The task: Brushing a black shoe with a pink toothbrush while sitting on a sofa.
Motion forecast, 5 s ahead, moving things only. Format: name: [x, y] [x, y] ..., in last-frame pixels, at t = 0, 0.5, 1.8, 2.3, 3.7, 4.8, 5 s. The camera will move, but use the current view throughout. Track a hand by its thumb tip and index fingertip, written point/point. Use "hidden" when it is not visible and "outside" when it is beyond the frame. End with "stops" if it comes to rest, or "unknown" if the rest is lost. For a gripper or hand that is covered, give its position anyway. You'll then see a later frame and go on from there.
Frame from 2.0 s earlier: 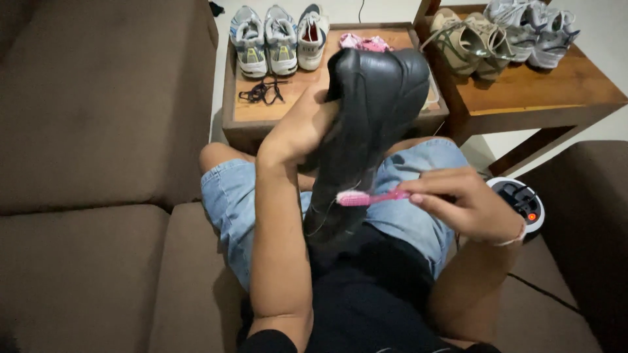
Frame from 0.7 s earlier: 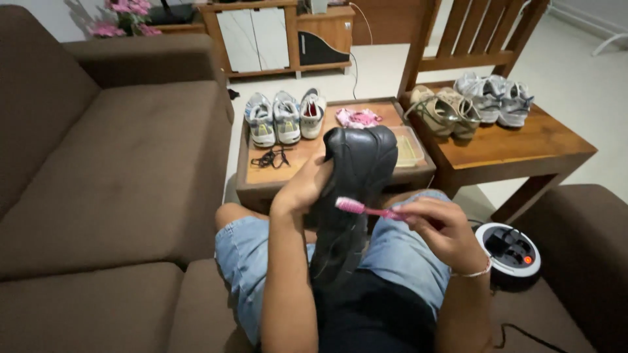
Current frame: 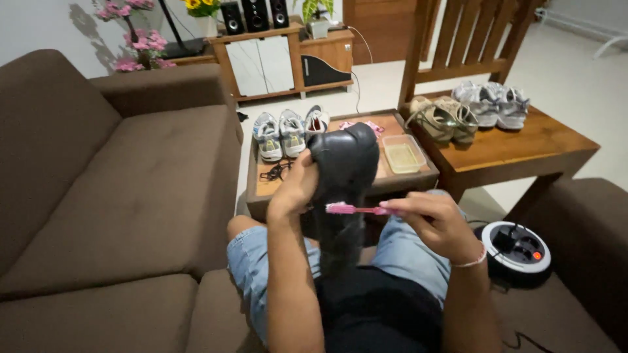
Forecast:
black leather shoe: [342, 194] [342, 194] [343, 208] [341, 204] [359, 223] [330, 143] [342, 156]
pink toothbrush: [371, 210] [375, 199] [377, 191] [370, 218] [394, 141] [410, 147] [397, 172]
left hand: [326, 152]/[332, 141] [314, 142]/[331, 137] [333, 153]/[346, 164] [333, 157]/[342, 165] [360, 177]/[373, 183] [313, 128]/[300, 115] [320, 122]/[319, 117]
right hand: [394, 206]/[380, 202] [401, 201]/[387, 196] [401, 198]/[389, 186] [392, 213]/[372, 210] [379, 211]/[393, 157] [425, 168]/[402, 159] [409, 182]/[400, 171]

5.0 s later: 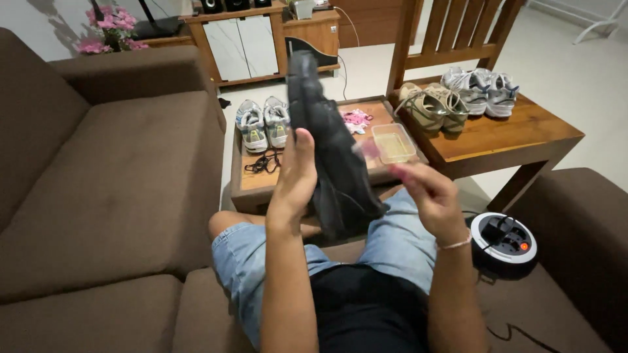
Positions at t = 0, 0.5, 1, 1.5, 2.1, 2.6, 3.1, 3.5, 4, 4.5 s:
black leather shoe: [332, 149] [348, 161] [356, 175] [349, 167] [340, 145] [338, 146] [337, 144] [339, 150] [353, 173] [353, 181]
pink toothbrush: [389, 165] [389, 163] [391, 178] [385, 181] [368, 215] [372, 207] [378, 216] [387, 190] [396, 187] [396, 189]
left hand: [308, 113]/[306, 106] [356, 146]/[331, 106] [366, 174]/[349, 119] [349, 156]/[334, 113] [338, 150]/[309, 105] [342, 155]/[305, 111] [333, 148]/[314, 111] [333, 154]/[330, 119] [344, 175]/[360, 142] [352, 190]/[357, 139]
right hand: [402, 175]/[392, 164] [415, 171]/[403, 160] [410, 182]/[400, 170] [410, 188]/[396, 178] [398, 211]/[377, 206] [405, 203]/[382, 200] [408, 218]/[386, 206] [413, 194]/[404, 179] [428, 186]/[417, 177] [427, 189]/[410, 184]

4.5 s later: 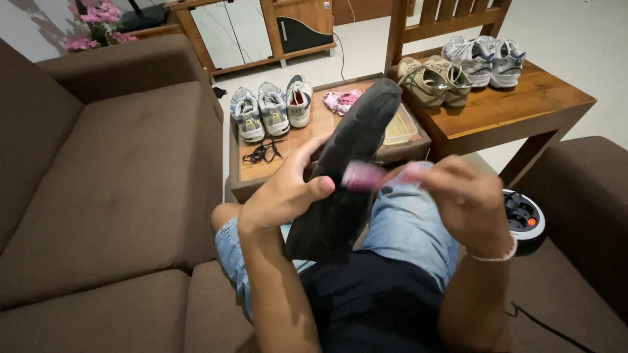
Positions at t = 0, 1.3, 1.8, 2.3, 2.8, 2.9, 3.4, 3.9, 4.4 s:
black leather shoe: [343, 172] [339, 187] [331, 186] [327, 181] [326, 183] [326, 181] [307, 121] [332, 115] [342, 128]
pink toothbrush: [391, 176] [407, 142] [399, 133] [397, 133] [397, 133] [384, 156] [356, 121] [404, 122] [374, 129]
left hand: [340, 183]/[347, 126] [321, 160]/[336, 159] [312, 137]/[331, 151] [298, 147]/[322, 154] [300, 142]/[326, 154] [300, 138]/[323, 153] [278, 106]/[280, 102] [343, 185]/[303, 115] [324, 149]/[311, 102]
right hand: [423, 174]/[404, 170] [428, 146]/[415, 134] [423, 142]/[414, 131] [420, 145]/[409, 132] [416, 145]/[407, 130] [402, 163]/[387, 151] [350, 185]/[353, 149] [370, 181]/[371, 144] [386, 164]/[376, 128]

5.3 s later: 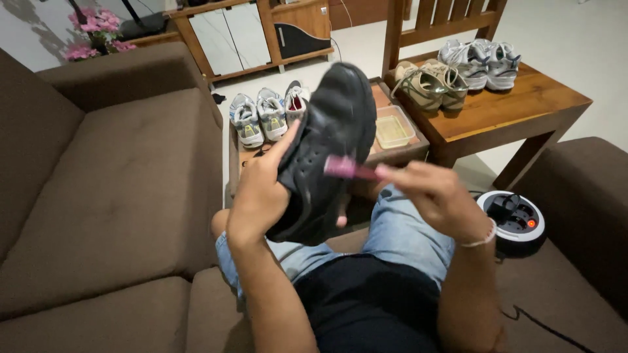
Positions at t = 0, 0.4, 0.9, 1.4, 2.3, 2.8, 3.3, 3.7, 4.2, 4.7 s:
black leather shoe: [326, 157] [328, 171] [332, 174] [318, 171] [317, 148] [340, 130] [336, 135] [336, 140] [326, 143] [345, 144]
pink toothbrush: [370, 173] [393, 128] [390, 153] [367, 179] [367, 171] [368, 120] [374, 109] [367, 132] [364, 149] [363, 172]
left hand: [307, 168]/[300, 122] [299, 177]/[308, 125] [290, 179]/[313, 129] [307, 173]/[301, 125] [294, 144]/[295, 117] [310, 125]/[315, 93] [305, 125]/[320, 109] [311, 138]/[327, 113] [306, 147]/[312, 110] [317, 144]/[331, 107]
right hand: [400, 180]/[378, 170] [416, 152]/[404, 128] [415, 171]/[400, 148] [400, 191]/[380, 172] [389, 191]/[375, 170] [386, 142]/[376, 122] [389, 124]/[376, 104] [390, 145]/[372, 132] [388, 160]/[369, 148] [378, 184]/[367, 170]

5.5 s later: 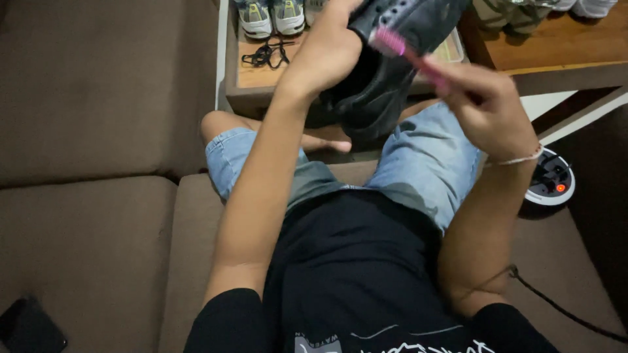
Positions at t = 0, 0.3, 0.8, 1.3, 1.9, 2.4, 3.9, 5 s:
black leather shoe: [392, 54] [389, 54] [393, 58] [401, 70] [390, 97] [376, 101] [386, 111] [429, 82]
pink toothbrush: [417, 61] [440, 54] [434, 67] [445, 72] [428, 111] [393, 174] [457, 94] [488, 83]
left hand: [364, 28]/outside [348, 37]/[380, 1] [364, 30]/outside [364, 51]/[396, 5] [354, 91]/[375, 40] [353, 94]/[368, 71] [365, 108]/[384, 90] [349, 129]/[383, 63]
right hand: [435, 86]/[425, 61] [457, 77]/[446, 50] [449, 95]/[442, 70] [461, 103]/[454, 73] [453, 130]/[443, 109] [425, 187]/[406, 167] [479, 128]/[473, 100] [491, 118]/[499, 89]

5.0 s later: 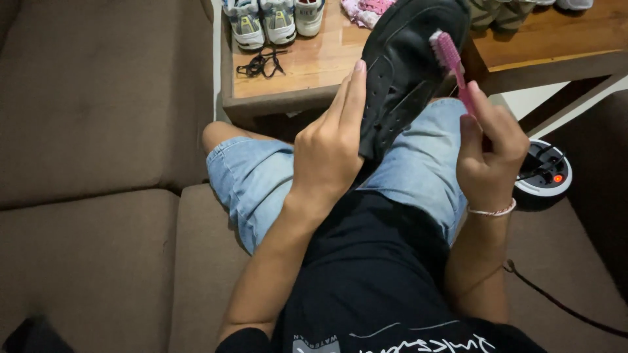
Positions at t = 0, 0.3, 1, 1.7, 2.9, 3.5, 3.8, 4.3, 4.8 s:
black leather shoe: [404, 83] [406, 84] [397, 84] [361, 98] [361, 99] [354, 96] [341, 94] [352, 101] [365, 116]
pink toothbrush: [461, 80] [455, 77] [454, 85] [404, 122] [394, 163] [391, 177] [386, 166] [419, 135] [431, 121]
left hand: [335, 131]/[360, 68] [333, 132]/[362, 72] [336, 128]/[351, 73] [346, 106]/[337, 63] [351, 105]/[327, 60] [345, 102]/[336, 67] [333, 100]/[336, 85] [345, 110]/[337, 73] [345, 125]/[332, 72]
right hand: [468, 113]/[471, 86] [465, 111]/[469, 86] [465, 114]/[465, 89] [427, 140]/[421, 118] [416, 159]/[407, 163] [415, 163]/[400, 166] [415, 156]/[399, 161] [444, 136]/[429, 140] [450, 130]/[443, 129]

